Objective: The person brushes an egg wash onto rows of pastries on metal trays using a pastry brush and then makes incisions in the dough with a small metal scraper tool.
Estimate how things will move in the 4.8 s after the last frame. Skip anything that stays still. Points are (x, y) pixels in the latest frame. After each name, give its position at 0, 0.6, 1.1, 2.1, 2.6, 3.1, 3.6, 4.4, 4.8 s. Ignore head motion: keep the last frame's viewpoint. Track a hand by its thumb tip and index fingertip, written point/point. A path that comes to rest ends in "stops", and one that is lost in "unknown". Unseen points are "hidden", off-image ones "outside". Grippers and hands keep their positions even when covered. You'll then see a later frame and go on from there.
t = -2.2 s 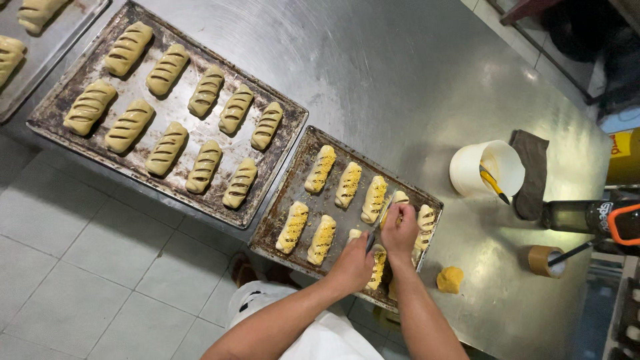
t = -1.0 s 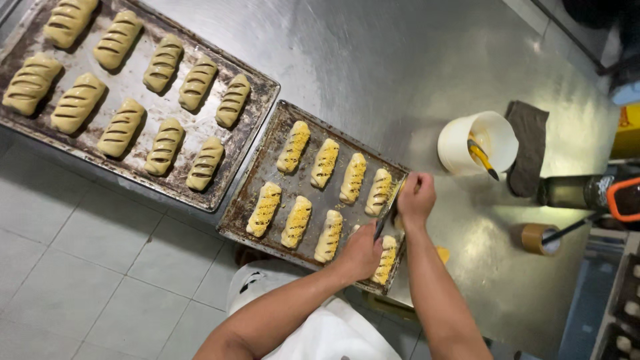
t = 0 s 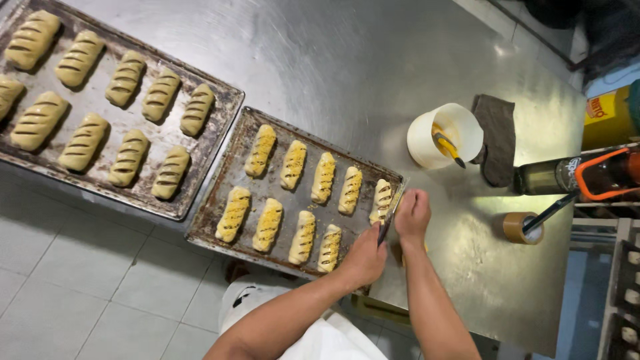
metal hand grater with black handle: (391, 212) (387, 211) (387, 213) (195, 247) (164, 218) (183, 212) (193, 215) (207, 213) (217, 213)
small yellow cheese chunk: hidden hidden hidden (283, 273) (244, 221) (258, 222) (265, 231) (223, 208) (245, 193)
left hand: (383, 240)/(379, 219) (381, 238)/(377, 220) (381, 248)/(378, 228) (202, 293)/(201, 265) (162, 266)/(157, 240) (173, 252)/(172, 232) (178, 253)/(182, 229) (192, 246)/(195, 221) (204, 247)/(206, 224)
right hand: (410, 191)/(409, 193) (409, 181)/(409, 183) (409, 191)/(408, 191) (284, 260)/(282, 253) (246, 211)/(248, 205) (270, 186)/(259, 204) (284, 215)/(267, 210) (233, 187)/(242, 187) (251, 185)/(257, 186)

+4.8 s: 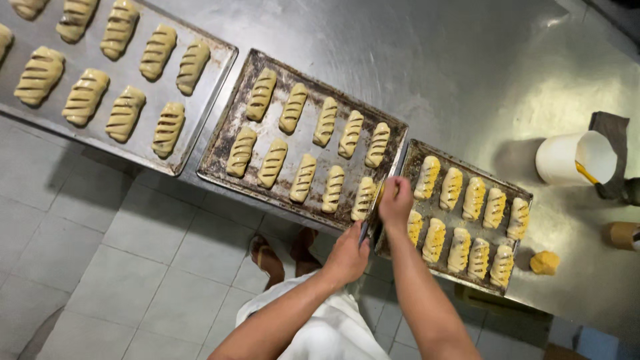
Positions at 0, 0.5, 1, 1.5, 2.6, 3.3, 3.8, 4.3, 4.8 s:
metal hand grater with black handle: (371, 212) (382, 222) (384, 220) (354, 194) (339, 185) (327, 185) (335, 193) (324, 183) (312, 170)
small yellow cheese chunk: (381, 193) (401, 216) (390, 200) (379, 183) (355, 180) (350, 178) (367, 172) (340, 182) (340, 177)
left hand: (366, 240)/(360, 221) (376, 249)/(369, 229) (375, 258)/(369, 236) (351, 224)/(344, 205) (337, 216)/(329, 195) (324, 214)/(316, 194) (328, 230)/(324, 210) (317, 220)/(312, 199) (307, 203)/(302, 184)
right hand: (389, 186)/(390, 186) (398, 196)/(400, 196) (404, 202)/(405, 202) (373, 167)/(375, 169) (362, 164)/(364, 165) (345, 157)/(347, 158) (359, 172)/(362, 175) (348, 163)/(349, 167) (337, 142)/(342, 147)

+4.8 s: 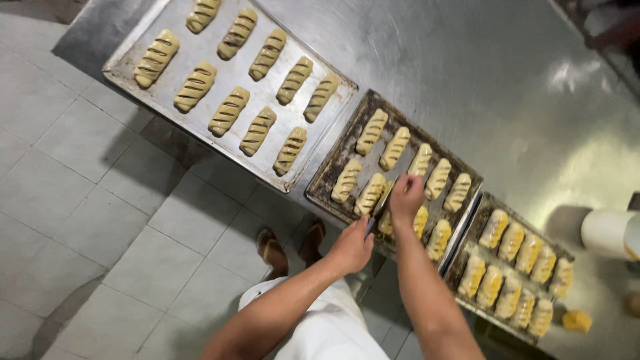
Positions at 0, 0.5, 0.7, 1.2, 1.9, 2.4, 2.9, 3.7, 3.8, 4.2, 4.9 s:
metal hand grater with black handle: (379, 206) (378, 221) (376, 224) (362, 221) (329, 212) (334, 211) (336, 208) (338, 209) (338, 206) (347, 198) (367, 148)
small yellow cheese chunk: (397, 214) (398, 209) (402, 207) (387, 215) (363, 227) (347, 207) hidden hidden hidden (365, 193) hidden
left hand: (371, 237)/(365, 217) (367, 255)/(362, 233) (365, 258)/(360, 237) (352, 251)/(349, 229) (314, 246)/(314, 223) (322, 236)/(322, 216) (327, 234)/(326, 213) (326, 238)/(324, 218) (324, 240)/(323, 220) (333, 226)/(332, 205) (355, 176)/(356, 160)
right hand: (401, 182)/(402, 186) (399, 198)/(398, 202) (397, 206)/(396, 209) (404, 211)/(391, 204) (373, 205)/(361, 216) (361, 201)/(355, 195) (360, 185)/(361, 186) (364, 191)/(361, 195) (364, 194)/(362, 197) (377, 181)/(374, 183) (390, 130)/(388, 135)

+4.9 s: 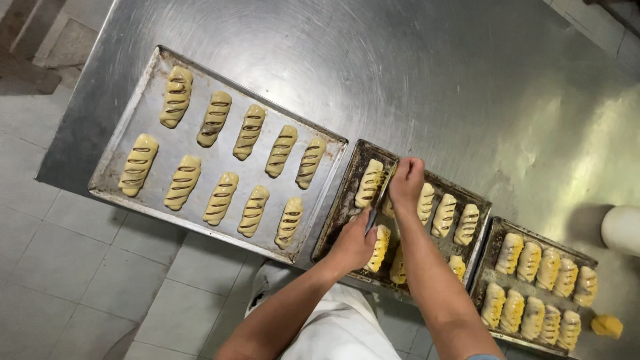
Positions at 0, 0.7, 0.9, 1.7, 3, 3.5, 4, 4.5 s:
metal hand grater with black handle: (380, 196) (380, 213) (384, 216) (412, 212) (441, 220) (442, 226) (453, 242) (454, 220)
left hand: (371, 230)/(369, 209) (371, 246)/(365, 224) (374, 253)/(368, 231) (404, 244)/(395, 222) (434, 250)/(426, 229) (435, 258)/(428, 239) (444, 275)/(436, 254) (447, 250)/(439, 231)
right hand: (402, 170)/(400, 173) (401, 188)/(400, 190) (410, 193)/(407, 195) (429, 188)/(425, 190) (456, 194)/(451, 198) (461, 201)/(455, 208) (474, 217)/(466, 219) (466, 189)/(463, 191)

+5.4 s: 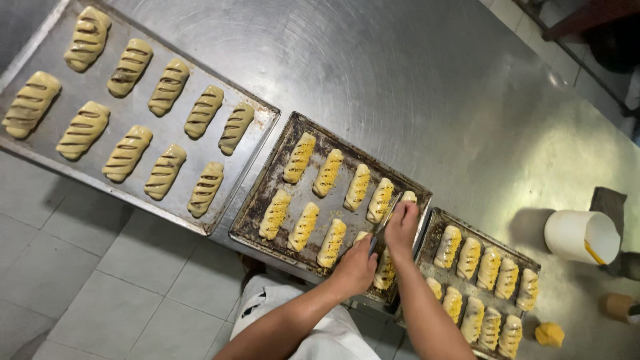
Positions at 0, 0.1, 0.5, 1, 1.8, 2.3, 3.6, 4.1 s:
metal hand grater with black handle: (382, 225) (382, 220) (383, 209) (363, 206) (384, 213) (388, 211) (360, 222) (360, 219)
small yellow cheese chunk: hidden hidden (413, 215) (402, 227) hidden hidden (384, 203) (402, 247)
left hand: (375, 254)/(368, 234) (375, 253)/(369, 233) (381, 244)/(376, 224) (369, 248)/(362, 231) (378, 246)/(374, 227) (379, 244)/(373, 226) (351, 257)/(348, 238) (361, 263)/(360, 239)
right hand: (405, 199)/(405, 200) (407, 192)/(406, 193) (423, 205)/(407, 204) (415, 210)/(407, 220) (402, 191)/(401, 193) (404, 193)/(404, 193) (398, 193)/(391, 197) (414, 241)/(409, 236)

